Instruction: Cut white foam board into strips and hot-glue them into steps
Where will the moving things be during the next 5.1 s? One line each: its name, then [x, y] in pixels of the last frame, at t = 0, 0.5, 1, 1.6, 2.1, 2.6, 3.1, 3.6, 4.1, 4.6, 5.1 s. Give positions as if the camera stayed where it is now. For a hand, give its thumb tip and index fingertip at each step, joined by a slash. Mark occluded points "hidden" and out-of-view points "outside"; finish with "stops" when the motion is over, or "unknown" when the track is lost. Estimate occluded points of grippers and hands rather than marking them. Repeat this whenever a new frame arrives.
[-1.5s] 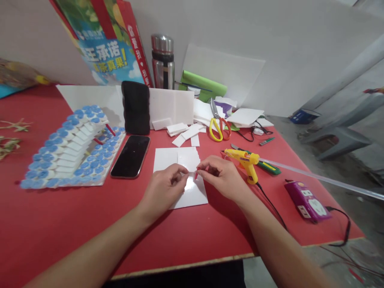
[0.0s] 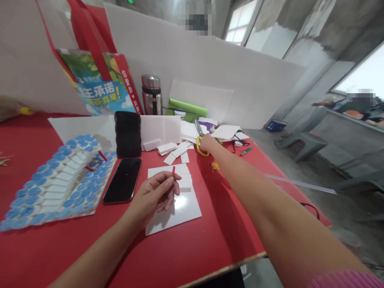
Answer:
scissors with yellow and red handles: [200, 138] [207, 150] [219, 172] [215, 208] [213, 209] [216, 212] [213, 209] [213, 209] [226, 200] [205, 189] [202, 176]
small red stick: [173, 171] [170, 170] [170, 172] [183, 183] [186, 188] [189, 195] [187, 198] [187, 205] [188, 214] [186, 198] [188, 193]
left hand: [177, 178]/[179, 182] [173, 175]/[175, 178] [175, 179]/[176, 180] [186, 190]/[186, 197] [190, 196]/[190, 201] [190, 204]/[194, 210] [188, 204]/[194, 212] [188, 203]/[192, 211] [197, 207]/[193, 213] [194, 201]/[192, 198] [191, 196]/[193, 194]

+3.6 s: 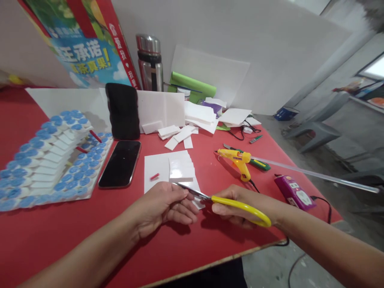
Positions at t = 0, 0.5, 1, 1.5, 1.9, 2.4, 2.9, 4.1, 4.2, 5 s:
scissors with yellow and red handles: [219, 200] [234, 191] [208, 176] [206, 162] stops
small red stick: [189, 194] [190, 205] [189, 187] [190, 180] stops
left hand: [189, 191]/[195, 200] [202, 198]/[196, 203] [198, 190]/[195, 187] [194, 184]/[196, 182] [193, 183]/[201, 181] [190, 184]/[194, 185] stops
right hand: [210, 211]/[227, 214] [219, 193]/[227, 202] [213, 178]/[217, 178] [201, 177]/[201, 178] [195, 184]/[197, 188] [194, 182]/[194, 186] [193, 180]/[195, 182] [195, 181]/[196, 184] [195, 180]/[196, 185] [194, 182]/[196, 188]

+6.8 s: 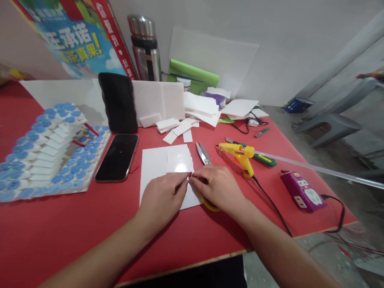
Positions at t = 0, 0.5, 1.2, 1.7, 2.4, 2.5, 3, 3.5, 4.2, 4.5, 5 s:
yellow hot glue gun: [241, 153] [241, 153] [241, 153] [241, 153] [240, 150] [245, 149] [211, 175] [198, 180] [232, 207] [225, 203] [216, 202]
small red stick: [190, 174] [188, 179] [188, 185] [177, 179] [182, 186] [181, 186] [189, 183] [181, 180] [178, 171] stops
left hand: [187, 181]/[192, 184] [190, 180]/[191, 185] [193, 185]/[191, 191] [181, 172]/[179, 183] [185, 181]/[184, 174] [184, 180]/[184, 173] [189, 185]/[185, 176] [186, 185]/[185, 184] [179, 176]/[181, 176] [177, 173]/[180, 175] [177, 173]/[180, 175]
right hand: [192, 178]/[195, 185] [191, 182]/[191, 189] [214, 176]/[215, 169] [244, 167]/[246, 169] [231, 152]/[230, 157] [235, 151]/[233, 156] [192, 184]/[194, 185] [185, 183]/[189, 185] [213, 206]/[215, 212] [208, 201]/[213, 214] [203, 200]/[205, 211]

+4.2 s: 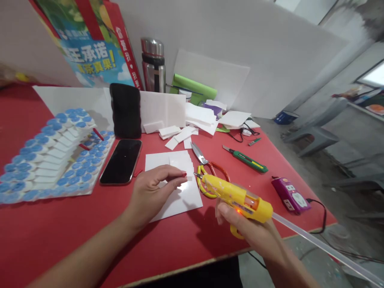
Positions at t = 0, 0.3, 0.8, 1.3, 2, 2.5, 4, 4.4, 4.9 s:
yellow hot glue gun: [235, 198] [230, 196] [225, 194] [224, 192] [226, 172] [224, 155] [222, 189] [208, 191] [204, 192]
small red stick: [184, 174] [183, 174] [181, 174] [181, 174] [195, 205] [195, 200] [167, 157] [172, 163] [173, 163]
left hand: [185, 178]/[187, 179] [183, 176]/[186, 177] [183, 176]/[185, 178] [183, 176]/[184, 177] [200, 208]/[195, 209] [198, 204]/[195, 208] [171, 158]/[170, 161] [170, 162]/[171, 166] [170, 163]/[171, 164]
right hand: [217, 204]/[217, 211] [212, 199]/[216, 212] [208, 199]/[209, 209] [208, 198]/[209, 207] [216, 171]/[212, 185] [214, 154]/[212, 166] [202, 191]/[201, 194] [192, 193]/[197, 198] [189, 194]/[198, 200]

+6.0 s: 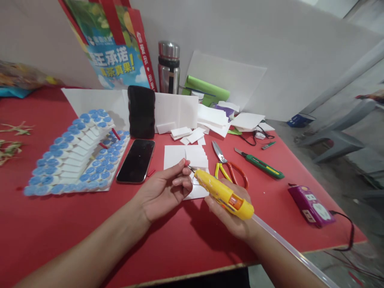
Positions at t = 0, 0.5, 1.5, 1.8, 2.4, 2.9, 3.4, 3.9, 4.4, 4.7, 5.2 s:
yellow hot glue gun: [224, 194] [233, 192] [266, 165] stops
small red stick: [187, 162] [191, 168] [207, 171] stops
left hand: [184, 162]/[185, 164] [190, 167]/[191, 170] [211, 173]/[209, 171] [208, 174]/[209, 174] [207, 171]/[209, 171] [207, 171]/[209, 172] [206, 170]/[207, 171] [206, 171]/[208, 173] stops
right hand: [207, 196]/[215, 204] [212, 194]/[216, 206] [254, 164]/[251, 167] [257, 174]/[258, 172] [218, 189]/[210, 184] [214, 190]/[207, 183] stops

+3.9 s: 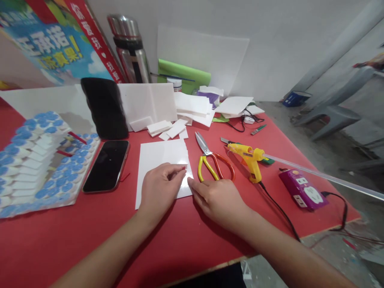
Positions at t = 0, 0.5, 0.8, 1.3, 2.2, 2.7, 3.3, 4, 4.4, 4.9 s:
right hand: [196, 191]/[188, 181] [195, 191]/[188, 181] [195, 192]/[188, 181] [195, 191]/[188, 180] [195, 190]/[188, 180] [195, 190]/[189, 181] [193, 186]/[191, 190] [191, 175]/[181, 173] stops

